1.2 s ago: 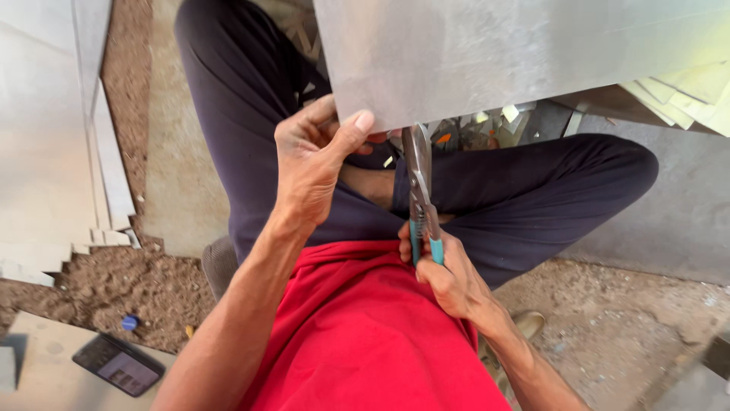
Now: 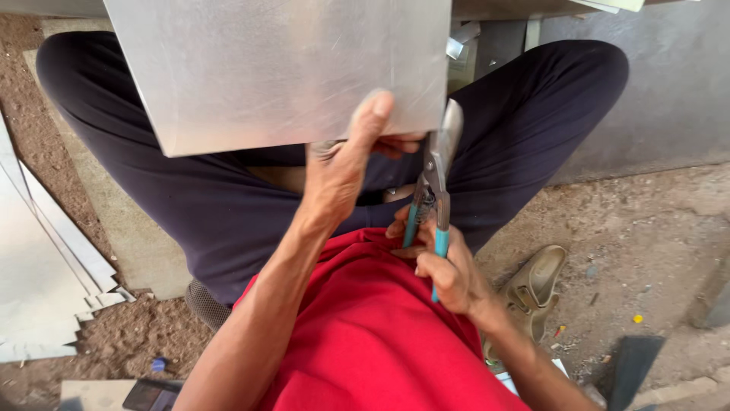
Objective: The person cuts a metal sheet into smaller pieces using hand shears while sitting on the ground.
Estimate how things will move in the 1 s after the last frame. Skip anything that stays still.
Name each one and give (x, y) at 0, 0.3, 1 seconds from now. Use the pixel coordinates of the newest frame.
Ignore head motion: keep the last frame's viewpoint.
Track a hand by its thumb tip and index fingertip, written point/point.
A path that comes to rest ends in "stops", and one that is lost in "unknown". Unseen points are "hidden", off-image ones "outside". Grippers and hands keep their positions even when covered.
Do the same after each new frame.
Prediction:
large silver metal sheet: (285, 66) (291, 87) (289, 96)
hand shears with teal handles: (435, 188) (431, 179) (429, 173)
left hand: (379, 106)/(400, 110) (392, 108)/(406, 106) (392, 123)/(395, 111)
right hand: (425, 262)/(399, 217) (417, 251)/(398, 200) (411, 235)/(398, 221)

